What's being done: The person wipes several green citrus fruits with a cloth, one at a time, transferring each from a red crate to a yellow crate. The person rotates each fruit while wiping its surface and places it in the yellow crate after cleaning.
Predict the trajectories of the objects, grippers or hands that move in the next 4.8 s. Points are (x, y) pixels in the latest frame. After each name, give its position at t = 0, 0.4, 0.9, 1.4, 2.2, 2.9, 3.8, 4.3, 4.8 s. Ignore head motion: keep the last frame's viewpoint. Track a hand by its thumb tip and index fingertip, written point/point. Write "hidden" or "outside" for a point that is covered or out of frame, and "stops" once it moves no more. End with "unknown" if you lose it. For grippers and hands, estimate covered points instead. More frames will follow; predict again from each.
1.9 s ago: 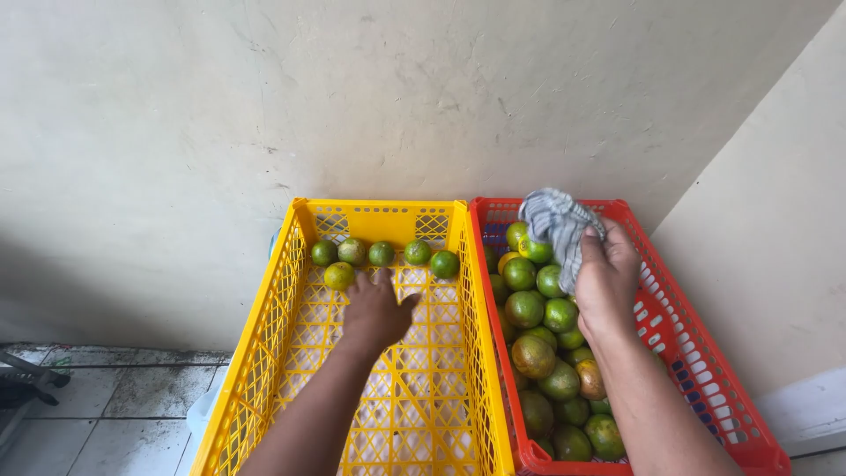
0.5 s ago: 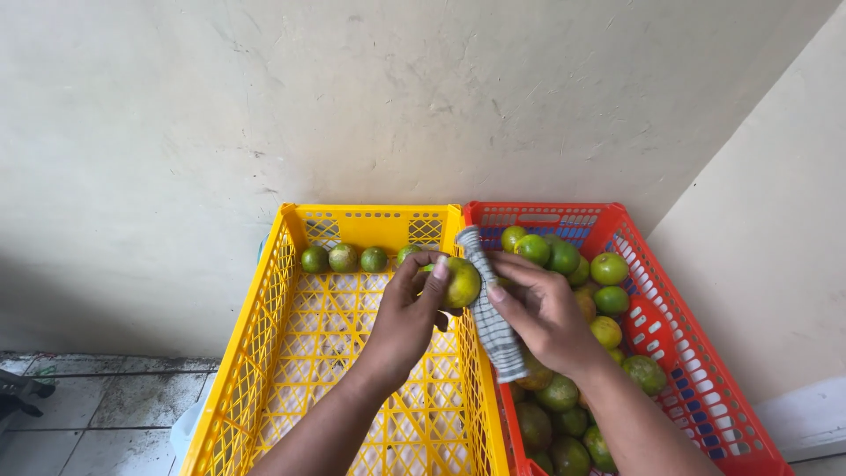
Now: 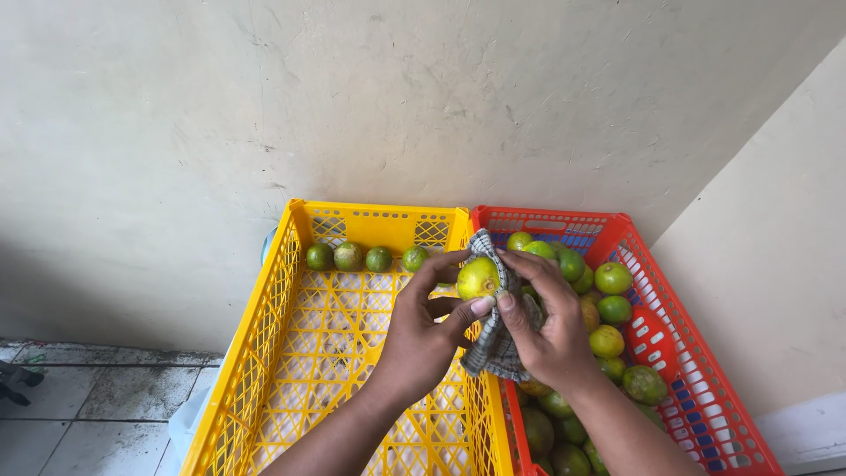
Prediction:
gray checkered cloth: (500, 324) (495, 335) (491, 338) (470, 344) (484, 340) (476, 344) (487, 338) (480, 332) (476, 341)
yellow-green citrus fruit: (478, 279) (487, 293) (480, 291) (460, 284) (476, 291) (464, 292) (478, 285) (469, 284) (468, 284)
left hand: (487, 299)/(472, 258) (494, 314)/(489, 269) (483, 310)/(482, 284) (460, 277)/(461, 266) (474, 296)/(479, 274) (451, 280)/(460, 272) (482, 299)/(483, 273) (471, 288)/(481, 275) (457, 277)/(464, 285)
right hand: (504, 297)/(499, 257) (515, 290)/(487, 258) (505, 291)/(481, 250) (473, 305)/(471, 249) (492, 300)/(488, 243) (484, 305)/(475, 249) (504, 297)/(486, 241) (466, 317)/(482, 254) (474, 312)/(481, 257)

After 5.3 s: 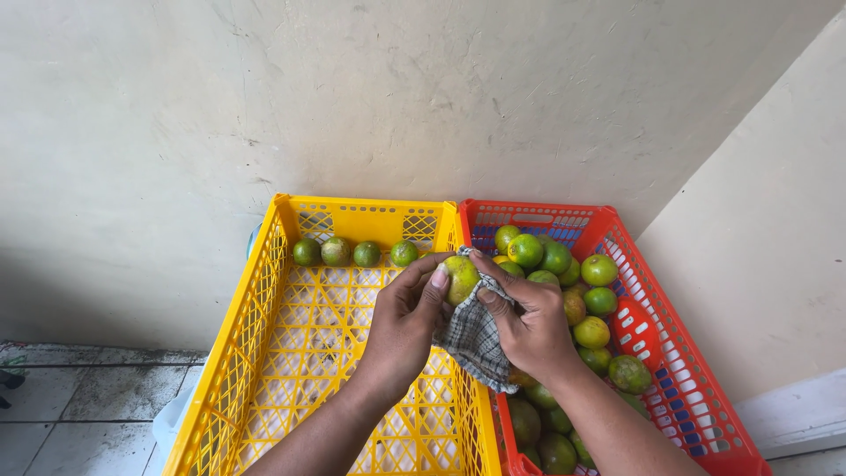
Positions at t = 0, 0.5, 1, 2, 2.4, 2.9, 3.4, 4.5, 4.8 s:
gray checkered cloth: (475, 331) (472, 331) (474, 332) (483, 333) (474, 331) (476, 333) (476, 334) (453, 333) (485, 336)
yellow-green citrus fruit: (457, 279) (456, 277) (459, 279) (466, 284) (463, 286) (465, 282) (462, 284) (436, 265) (474, 294)
left hand: (444, 273)/(460, 260) (449, 276)/(440, 263) (447, 278)/(450, 268) (470, 297)/(474, 252) (451, 283)/(468, 271) (465, 289)/(467, 261) (464, 291)/(465, 265) (439, 275)/(432, 248) (487, 313)/(476, 276)
right hand: (480, 292)/(474, 256) (473, 296)/(473, 257) (476, 295)/(471, 252) (472, 308)/(469, 249) (465, 312)/(464, 255) (475, 299)/(467, 248) (475, 299)/(466, 250) (461, 319)/(454, 253) (503, 277)/(478, 242)

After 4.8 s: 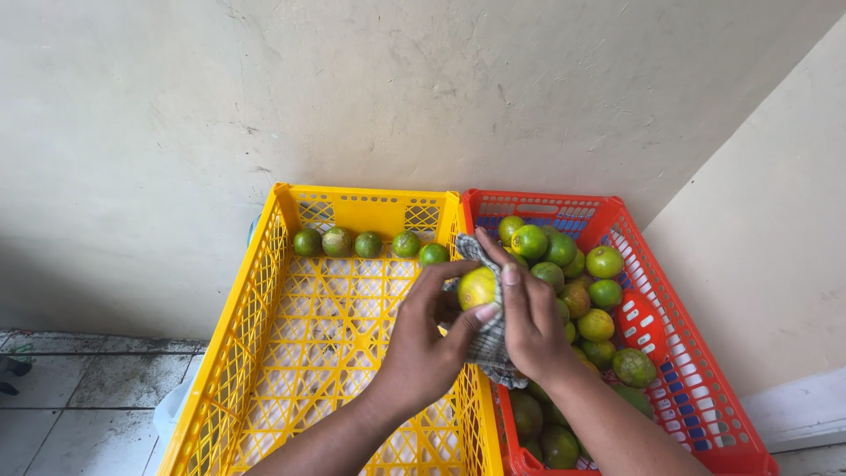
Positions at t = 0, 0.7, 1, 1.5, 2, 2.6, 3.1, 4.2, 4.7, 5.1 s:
gray checkered cloth: (489, 331) (465, 322) (478, 323) (474, 331) (470, 328) (459, 325) (455, 325) (460, 320) (463, 313) (471, 313)
yellow-green citrus fruit: (478, 288) (444, 268) (466, 282) (457, 279) (451, 267) (431, 257) (429, 250) (444, 274) (450, 270) (455, 264)
left hand: (491, 307)/(480, 270) (438, 271)/(439, 242) (449, 282)/(467, 258) (439, 268)/(456, 281) (454, 275)/(451, 243) (426, 262)/(424, 242) (429, 261)/(422, 228) (421, 255)/(435, 280) (439, 255)/(459, 276) (449, 267)/(461, 233)
right hand: (508, 271)/(482, 235) (459, 297)/(460, 241) (479, 290)/(470, 239) (465, 297)/(469, 251) (463, 297)/(470, 251) (455, 302)/(455, 251) (460, 297)/(450, 250) (450, 309)/(457, 253) (450, 311)/(455, 254) (472, 288)/(475, 241)

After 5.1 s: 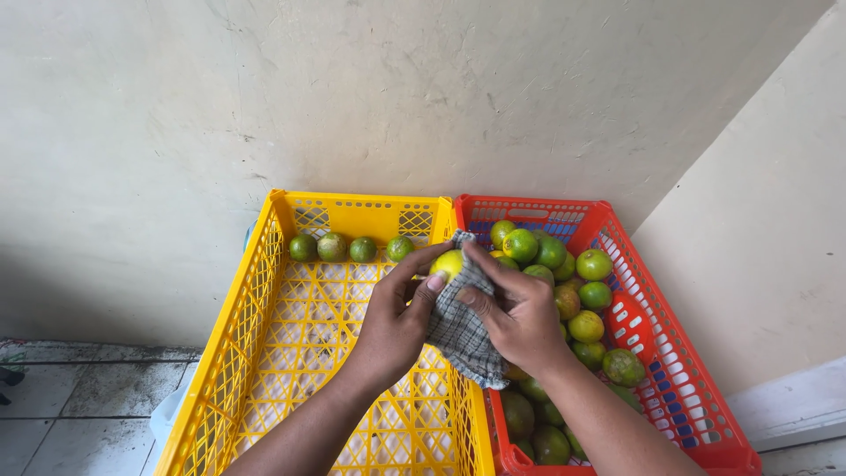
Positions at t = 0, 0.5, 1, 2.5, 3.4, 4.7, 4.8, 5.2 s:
yellow-green citrus fruit: (448, 268) (444, 273) (446, 267) (449, 269) (455, 271) (438, 284) stops
left hand: (442, 272)/(453, 238) (426, 253)/(451, 246) (434, 271)/(449, 244) (442, 273)/(442, 245) (435, 274)/(445, 253) (420, 260)/(437, 269) (442, 274)/(457, 260) (419, 260)/(434, 267)
right hand: (464, 293)/(467, 246) (460, 294)/(461, 247) (455, 298)/(449, 253) (462, 294)/(463, 253) (471, 284)/(469, 230) (441, 319)/(436, 266) (442, 311)/(443, 251) (452, 299)/(448, 252)

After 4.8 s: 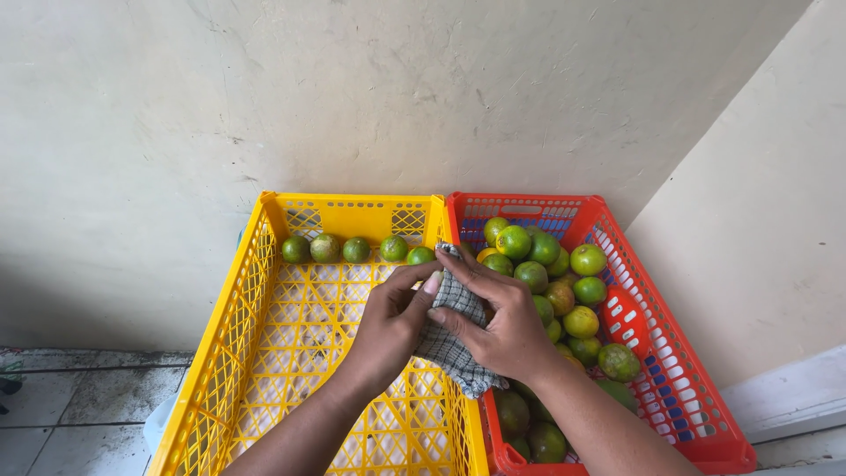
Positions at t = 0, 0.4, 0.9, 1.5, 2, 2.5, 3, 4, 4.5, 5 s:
gray checkered cloth: (455, 328) (452, 331) (455, 326) (456, 327) (456, 327) (453, 327) (453, 330) (527, 300) (516, 353) (577, 349)
yellow-green citrus fruit: (431, 284) (434, 280) (438, 277) (443, 276) (441, 274) (438, 276) (440, 280) (377, 237) (457, 292) (521, 286)
left hand: (435, 275)/(451, 260) (411, 261)/(427, 268) (418, 262)/(442, 262) (431, 266)/(447, 257) (433, 268)/(441, 255) (434, 270)/(442, 263) (437, 268)/(457, 270) (369, 238)/(353, 225) (466, 306)/(441, 293) (330, 247)/(303, 231)
right hand: (435, 313)/(435, 252) (446, 299)/(440, 252) (440, 312)/(445, 247) (443, 308)/(448, 247) (451, 299)/(450, 249) (444, 301)/(446, 242) (445, 303)/(444, 254) (535, 245)/(526, 232) (461, 280)/(457, 275) (520, 290)/(522, 263)

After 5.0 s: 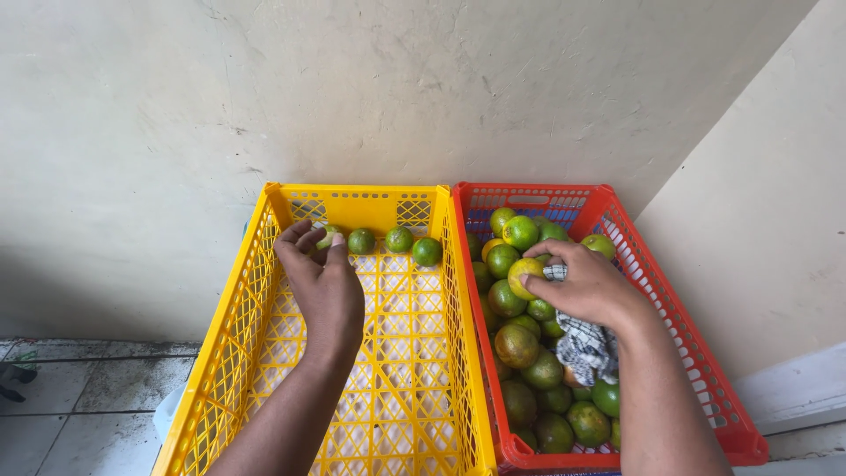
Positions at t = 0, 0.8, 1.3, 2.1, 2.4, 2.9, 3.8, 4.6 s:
gray checkered cloth: (583, 341) (575, 296) (491, 307) (478, 295) (486, 304) (471, 284) (506, 279) (497, 266)
yellow-green citrus fruit: (526, 278) (585, 296) (627, 309) stops
green citrus fruit: (426, 251) (426, 251) (426, 251) (426, 251) (426, 251) (426, 251) (426, 251) (438, 290)
left hand: (334, 238)/(307, 223) (373, 235)/(367, 227) (500, 345)/(480, 282) (462, 284)/(463, 280) (465, 286)/(470, 279) (410, 249)/(417, 252) (410, 306)/(426, 259) (422, 304)/(431, 263)
right hand: (526, 282)/(528, 254) (566, 243)/(576, 193) (511, 258)/(496, 226) (501, 280)/(485, 272) (511, 282)/(489, 256) (512, 268)/(485, 258) (493, 234)/(501, 252) (493, 226)/(495, 245)

